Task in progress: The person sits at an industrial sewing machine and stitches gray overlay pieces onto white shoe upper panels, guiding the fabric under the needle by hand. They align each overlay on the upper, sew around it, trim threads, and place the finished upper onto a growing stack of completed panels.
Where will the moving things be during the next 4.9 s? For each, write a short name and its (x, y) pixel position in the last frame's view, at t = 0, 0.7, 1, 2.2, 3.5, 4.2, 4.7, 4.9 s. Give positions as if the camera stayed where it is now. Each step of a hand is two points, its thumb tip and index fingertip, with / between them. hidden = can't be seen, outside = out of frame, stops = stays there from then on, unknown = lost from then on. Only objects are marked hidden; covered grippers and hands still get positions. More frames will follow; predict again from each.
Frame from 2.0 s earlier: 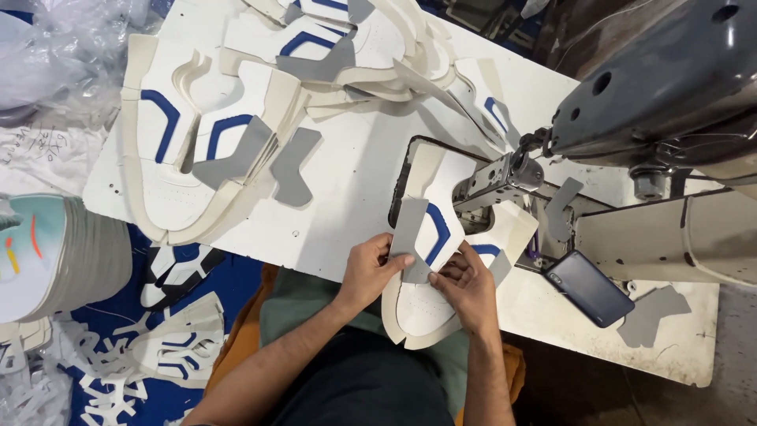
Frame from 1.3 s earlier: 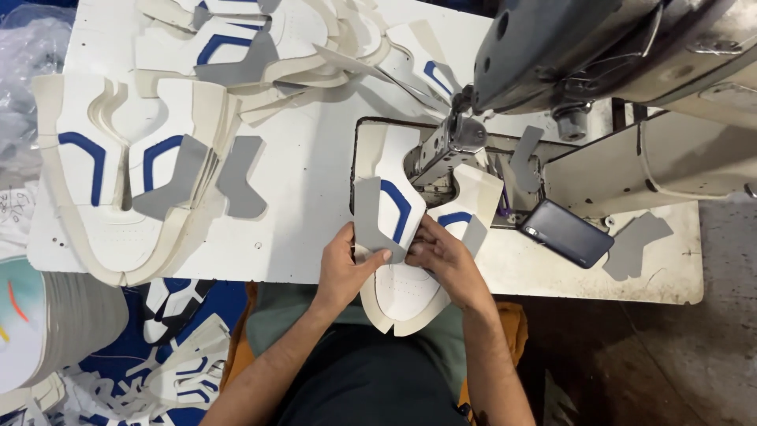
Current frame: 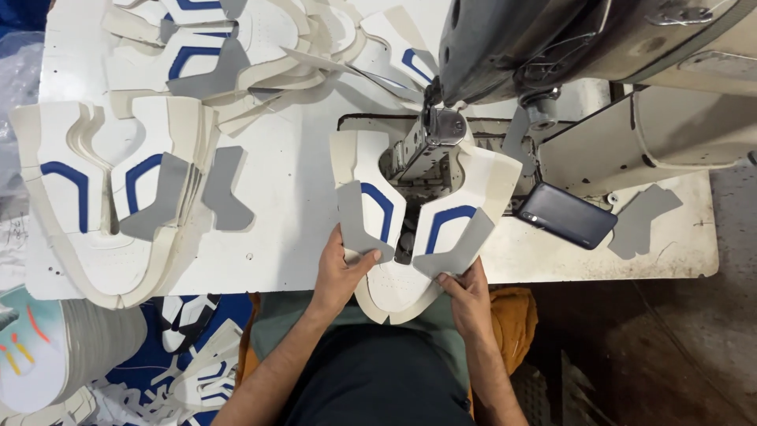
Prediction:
white shoe upper with blue stripes: (406, 234) (404, 233) (405, 231) (407, 219) (473, 196) (472, 182) (486, 169) (480, 167)
gray overlay piece: (354, 225) (360, 233) (364, 240) (388, 221) (456, 196) (453, 171) (464, 150) (456, 146)
left hand: (378, 253)/(364, 222) (383, 260)/(368, 228) (383, 263)/(371, 228) (429, 171)/(435, 167) (444, 133)/(417, 127) (434, 127)/(426, 105) (433, 110)/(429, 85) (428, 118)/(430, 102)
right hand: (440, 277)/(456, 241) (397, 265)/(403, 245) (400, 268)/(409, 241) (401, 248)/(412, 234) (472, 209)/(480, 198) (470, 186)/(476, 171) (439, 290)/(430, 278) (435, 258)/(436, 237)

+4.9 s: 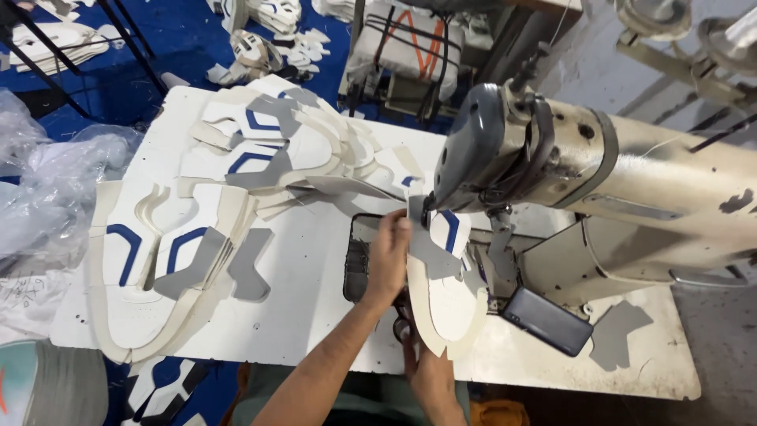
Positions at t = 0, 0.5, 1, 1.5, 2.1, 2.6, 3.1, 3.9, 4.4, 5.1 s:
gray overlay piece: (428, 248) (424, 247) (424, 247) (424, 247) (424, 247) (424, 247) (424, 247) (415, 242) stops
white shoe upper with blue stripes: (381, 178) (364, 144) (327, 157) (291, 126) (265, 144) stops
black-handled scissors: (401, 317) (392, 304) (393, 290) (380, 290) (374, 292) (377, 293) (422, 317) stops
left hand: (409, 225)/(413, 213) (389, 169)/(386, 173) (358, 198)/(355, 192) (314, 181)/(316, 177) (347, 291)/(342, 275) (352, 294)/(351, 288) (347, 289)/(350, 287) (427, 259)/(406, 224) (428, 262)/(406, 223) (423, 256)/(402, 223)
right hand: (413, 346)/(415, 326) (398, 333)/(406, 295) (382, 305)/(404, 291) (389, 314)/(408, 297) (400, 323)/(401, 306) (404, 325)/(402, 311) (503, 331)/(509, 322) (447, 271)/(448, 265) (498, 310)/(472, 301) (454, 268)/(453, 257)

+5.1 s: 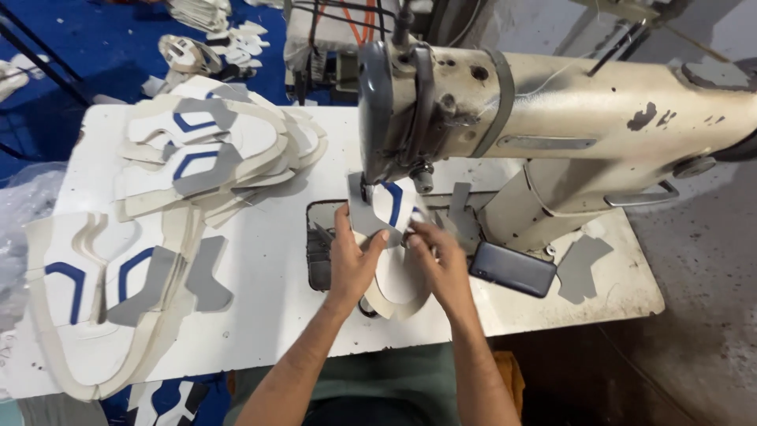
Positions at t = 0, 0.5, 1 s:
left hand: (385, 232)/(358, 202) (372, 221)/(360, 203) (364, 218)/(357, 200)
right hand: (418, 238)/(417, 227) (402, 243)/(405, 245) (401, 241)/(406, 245)

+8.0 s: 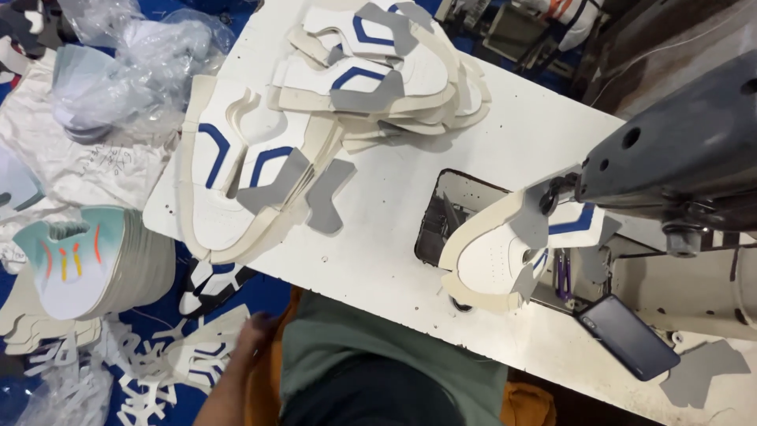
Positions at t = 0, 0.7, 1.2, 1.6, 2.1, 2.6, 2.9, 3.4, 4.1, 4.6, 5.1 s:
white shoe upper with blue stripes: (526, 243) (526, 243) (526, 243) (543, 236) (539, 239) (537, 225) (550, 221) (600, 231) (617, 228) (629, 222) (631, 205)
gray overlay piece: (531, 219) (531, 219) (531, 219) (550, 201) (539, 207) (535, 172) (534, 161) (536, 158) (541, 163) (519, 167) (499, 169)
left hand: (276, 322)/(269, 325) (243, 355)/(237, 348) (494, 290)/(493, 250) (555, 215)/(542, 171) (542, 217)/(532, 184) (538, 189)/(532, 164) (546, 182)/(543, 155) (548, 182)/(539, 150) (542, 199)/(529, 165) (535, 198)/(515, 172) (526, 191)/(517, 176)

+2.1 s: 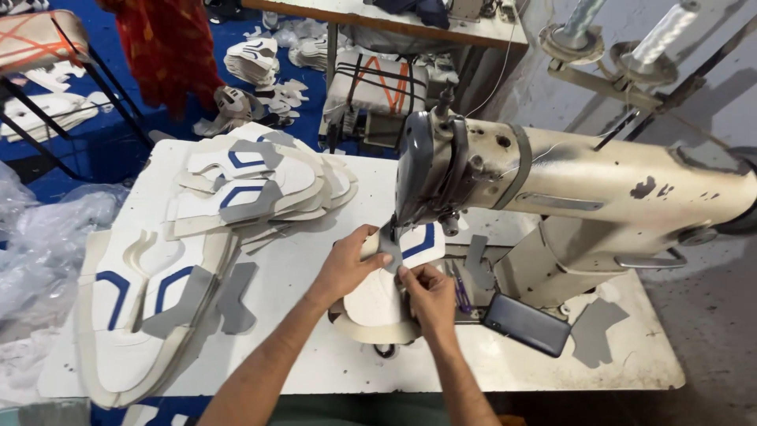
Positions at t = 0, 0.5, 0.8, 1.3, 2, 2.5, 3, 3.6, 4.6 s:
white shoe upper with blue stripes: (394, 272) (384, 262) (388, 256) (411, 253) (404, 248) (400, 242) (386, 232) (364, 225) (315, 256)
gray overlay piece: (389, 248) (377, 224) (375, 216) (372, 214) (369, 217) (359, 224) (346, 230) (345, 235) hidden
left hand: (391, 255)/(380, 233) (385, 236)/(378, 218) (388, 229)/(383, 210) (387, 228)/(376, 207) (380, 243)/(366, 221) (377, 243)/(361, 229) (371, 240)/(365, 231) (372, 243)/(370, 249) (256, 273)/(235, 263)
right hand: (402, 269)/(399, 280) (400, 252)/(396, 259) (419, 319)/(418, 297) (425, 311)/(439, 284) (419, 296)/(429, 268) (431, 276)/(432, 253) (438, 263)/(435, 241) (424, 258)/(429, 237) (431, 320)/(439, 305)

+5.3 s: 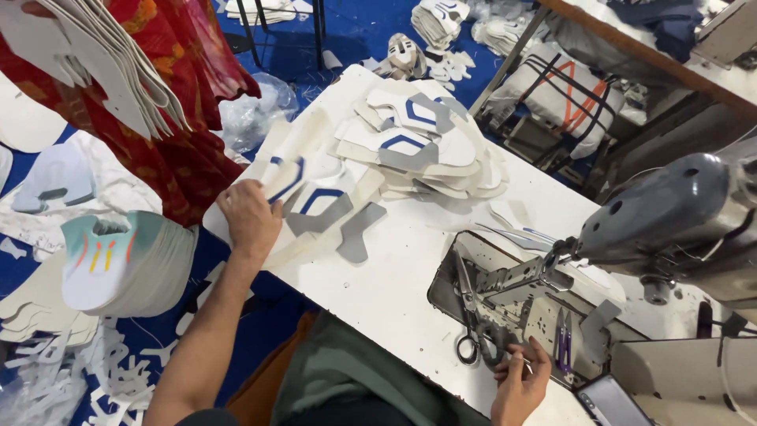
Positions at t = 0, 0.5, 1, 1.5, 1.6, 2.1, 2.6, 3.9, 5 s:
white shoe upper with blue stripes: (296, 192) (458, 321) (499, 346) (471, 328) stops
gray overlay piece: (357, 231) (357, 231) (357, 231) (372, 235) stops
left hand: (281, 202)/(256, 184) (410, 313)/(411, 294) (463, 351)/(464, 333) (379, 257)/(377, 235) (381, 263)/(381, 240) (370, 256)/(369, 233) (370, 254)/(370, 233) (365, 253)/(362, 237) (367, 253)/(365, 236)

